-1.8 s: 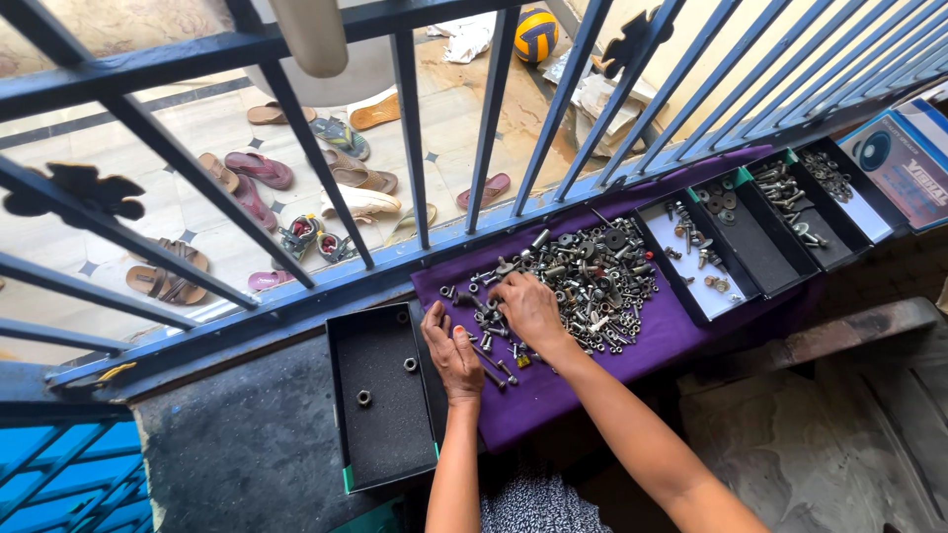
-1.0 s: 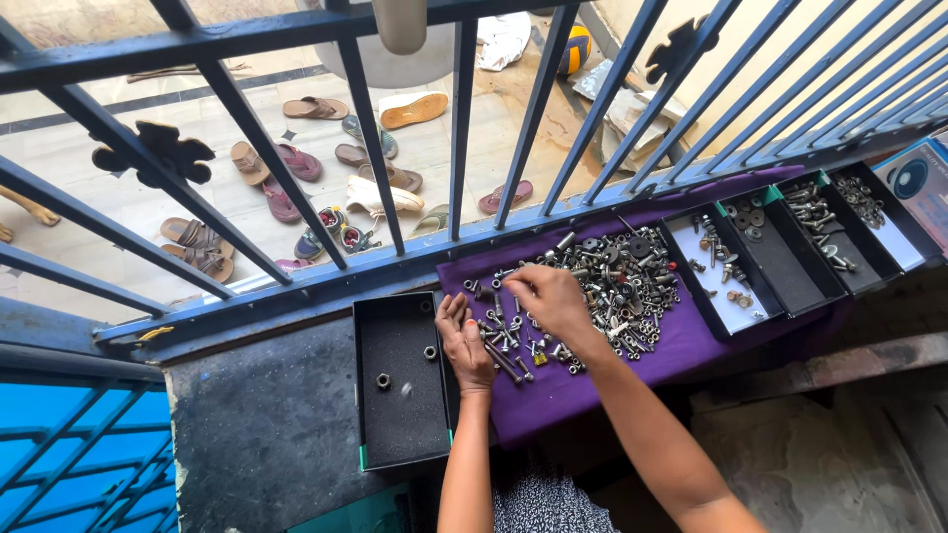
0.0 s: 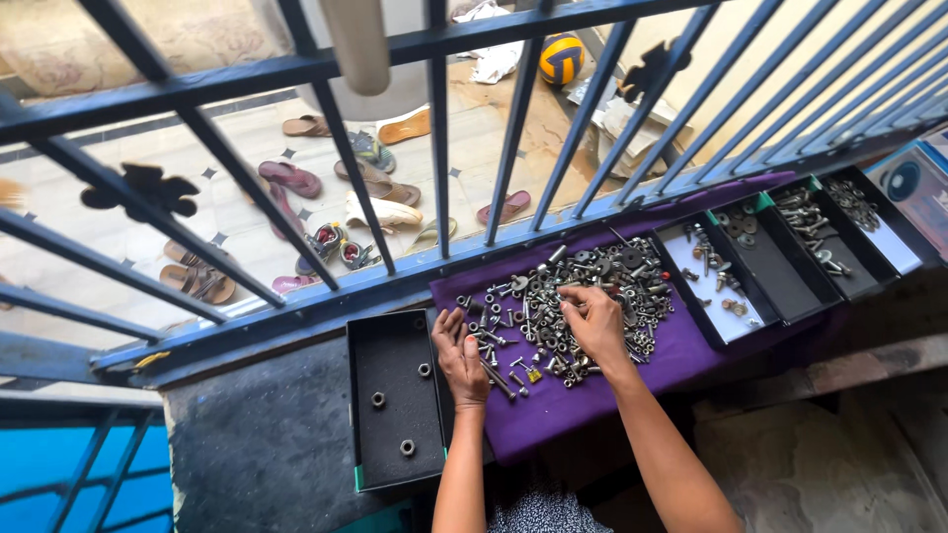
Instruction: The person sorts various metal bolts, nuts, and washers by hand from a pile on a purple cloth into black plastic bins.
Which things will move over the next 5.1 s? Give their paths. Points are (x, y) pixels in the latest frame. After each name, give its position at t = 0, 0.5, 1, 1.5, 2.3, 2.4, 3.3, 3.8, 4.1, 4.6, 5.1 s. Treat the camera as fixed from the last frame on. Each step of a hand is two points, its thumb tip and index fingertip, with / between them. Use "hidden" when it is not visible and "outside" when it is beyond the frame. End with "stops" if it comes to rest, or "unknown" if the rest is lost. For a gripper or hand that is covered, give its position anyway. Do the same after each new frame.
dark steel hex nut: hidden hidden (521, 322) (434, 365) (379, 397) stops
large steel hex nut: hidden hidden hidden hidden hidden (528, 336) (364, 435) (376, 437) stops
steel hex nut: hidden hidden hidden hidden hidden hidden hidden hidden hidden (499, 345) (471, 332)
left hand: (468, 336)/(445, 310) (468, 337)/(445, 311) (464, 337)/(445, 311) (472, 335)/(464, 317) stops
right hand: (562, 305)/(560, 290) (517, 325)/(518, 308) (519, 327)/(522, 320) (435, 372)/(436, 357) (526, 344)/(532, 338) (525, 343)/(531, 339) (534, 331)/(527, 318) (512, 334)/(507, 314) (524, 343)/(519, 332) (500, 351)/(503, 345) (477, 341)/(483, 337)

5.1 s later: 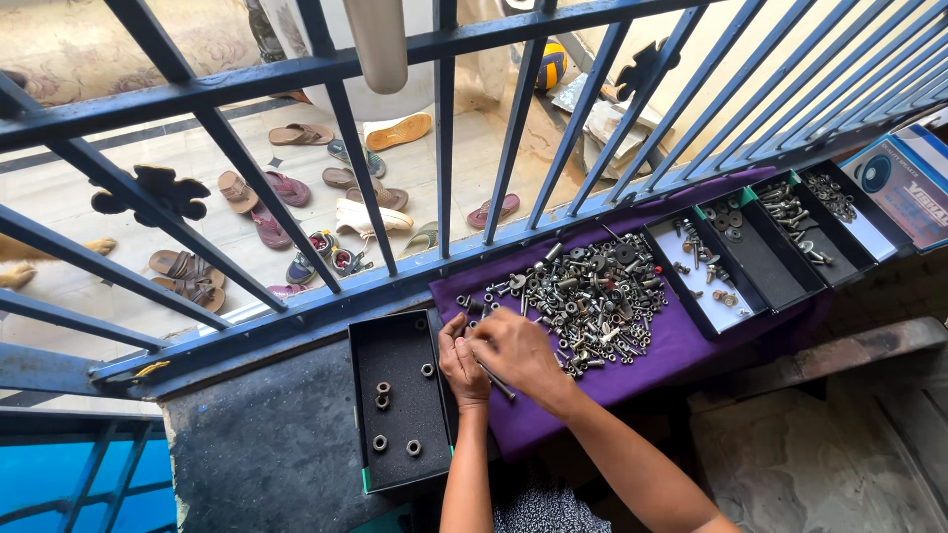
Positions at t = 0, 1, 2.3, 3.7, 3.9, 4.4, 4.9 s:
steel hex nut: (468, 335) (386, 468) stops
small steel hex nut: hidden (485, 326) (367, 337) stops
small silver hex nut: hidden hidden (478, 309) (410, 370) stops
steel hex nut: hidden hidden hidden hidden (519, 323) (468, 332) (380, 476)
left hand: (460, 340)/(461, 317) (467, 338)/(455, 316) (467, 338)/(453, 316) (469, 346)/(471, 320) (470, 346)/(473, 322) (482, 337)/(476, 324) (469, 346)/(471, 320)
right hand: (475, 343)/(481, 338) (483, 335)/(489, 329) (479, 320)/(477, 311) (531, 307)/(525, 295) (527, 337)/(518, 324) (475, 342)/(472, 330) (512, 335)/(504, 331)

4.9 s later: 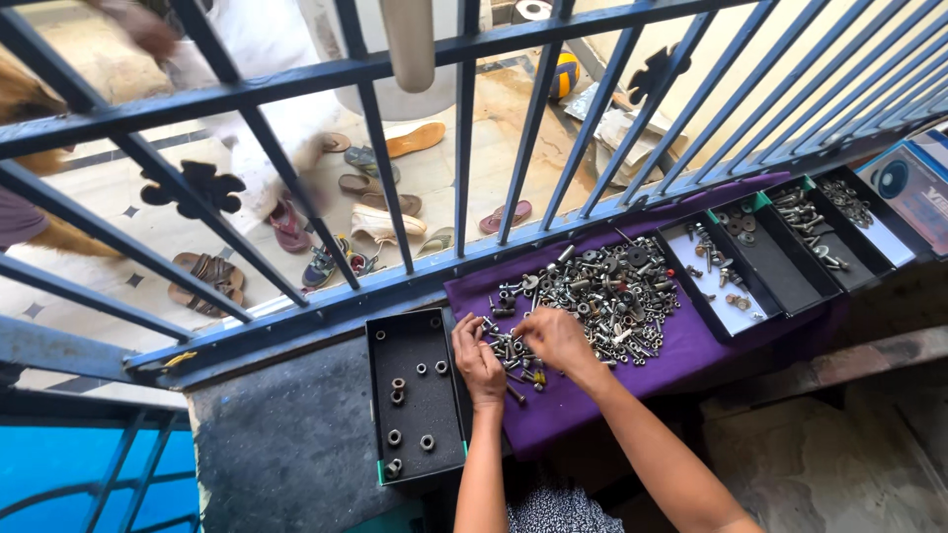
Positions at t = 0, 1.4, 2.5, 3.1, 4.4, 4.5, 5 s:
small silver hex nut: hidden (515, 318) (448, 421) stops
small silver hex nut: hidden hidden hidden (538, 323) (472, 342) (441, 386) (400, 410)
right hand: (522, 335)/(514, 331) (519, 339)/(515, 320) (543, 311)/(541, 300) (540, 329)/(539, 323) (481, 349)/(479, 337) (478, 346)/(471, 331) (522, 324)/(527, 303)

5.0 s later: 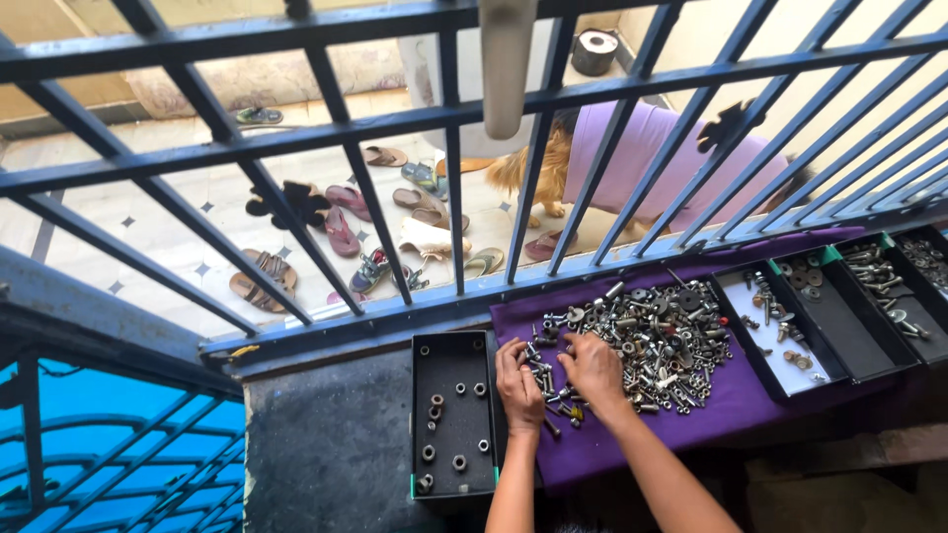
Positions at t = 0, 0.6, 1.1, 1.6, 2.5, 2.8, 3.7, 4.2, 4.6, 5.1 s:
small steel hex nut: hidden (551, 354) (427, 442) stops
small steel nut: hidden hidden hidden (550, 323) (474, 379) (436, 355) hidden hidden hidden hidden
right hand: (560, 358)/(567, 338) (548, 353)/(562, 350) (575, 354)/(559, 321) (568, 336)/(554, 324) (482, 373)/(480, 370) (557, 366)/(547, 360) (607, 416)/(596, 372) (582, 361)/(579, 351) (556, 368)/(563, 356) (562, 363)/(565, 353)

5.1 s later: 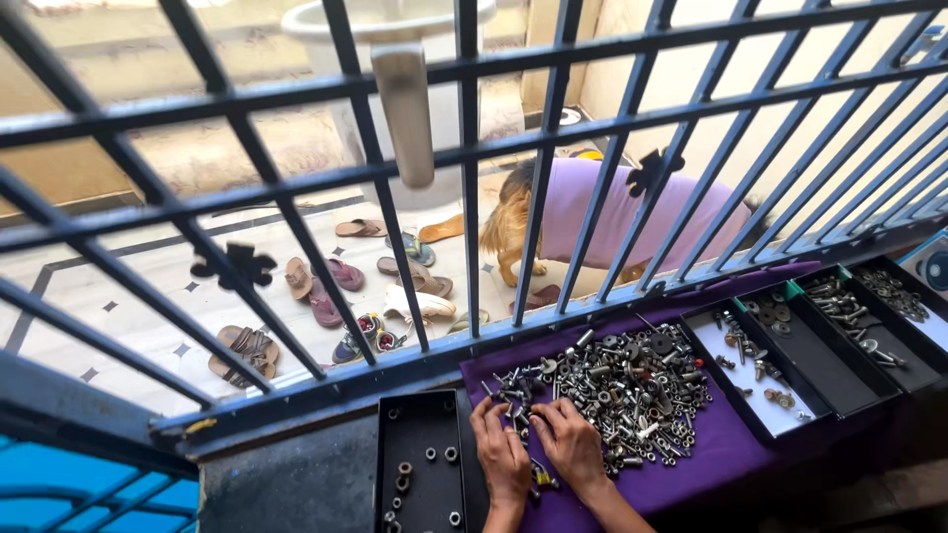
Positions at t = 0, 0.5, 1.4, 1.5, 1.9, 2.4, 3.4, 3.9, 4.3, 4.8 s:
left hand: (507, 426)/(505, 404) (493, 411)/(491, 393) (488, 399)/(483, 384) (490, 400)/(485, 386) (488, 408)/(485, 387) (496, 386)/(497, 373) (470, 373)/(485, 360) stops
right hand: (533, 417)/(536, 406) (530, 411)/(533, 396) (474, 445)/(473, 425) (457, 470)/(456, 447) (574, 426)/(572, 414) (588, 421)/(583, 390) (562, 393)/(550, 385) (555, 423)/(547, 409) (552, 436)/(542, 419) (540, 405)/(548, 387)

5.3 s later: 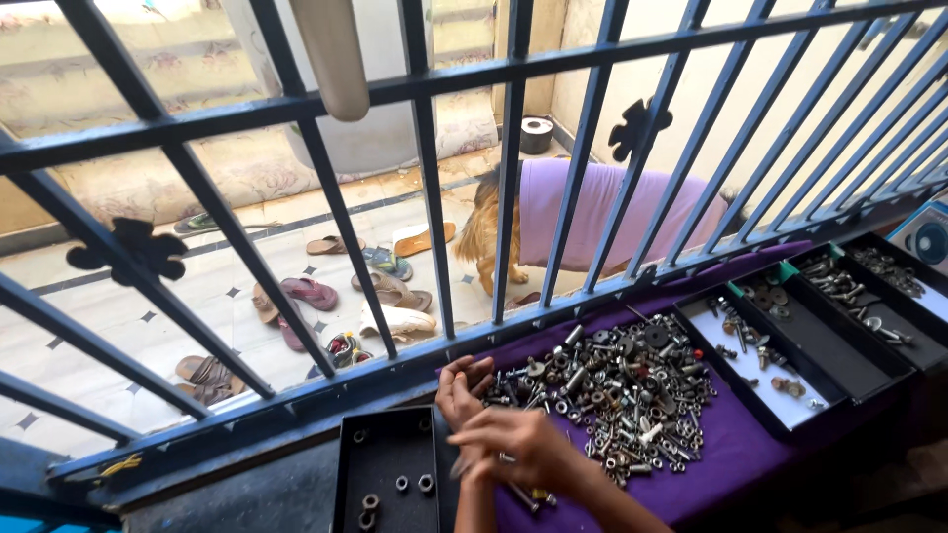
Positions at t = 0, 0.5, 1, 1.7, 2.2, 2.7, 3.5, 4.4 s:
right hand: (472, 466)/(464, 432) (544, 437)/(521, 433) (536, 446)/(523, 431) (532, 371)/(532, 365) (539, 381)/(538, 374) (527, 389)/(519, 375) (548, 407)/(552, 398) (544, 385)/(537, 374)

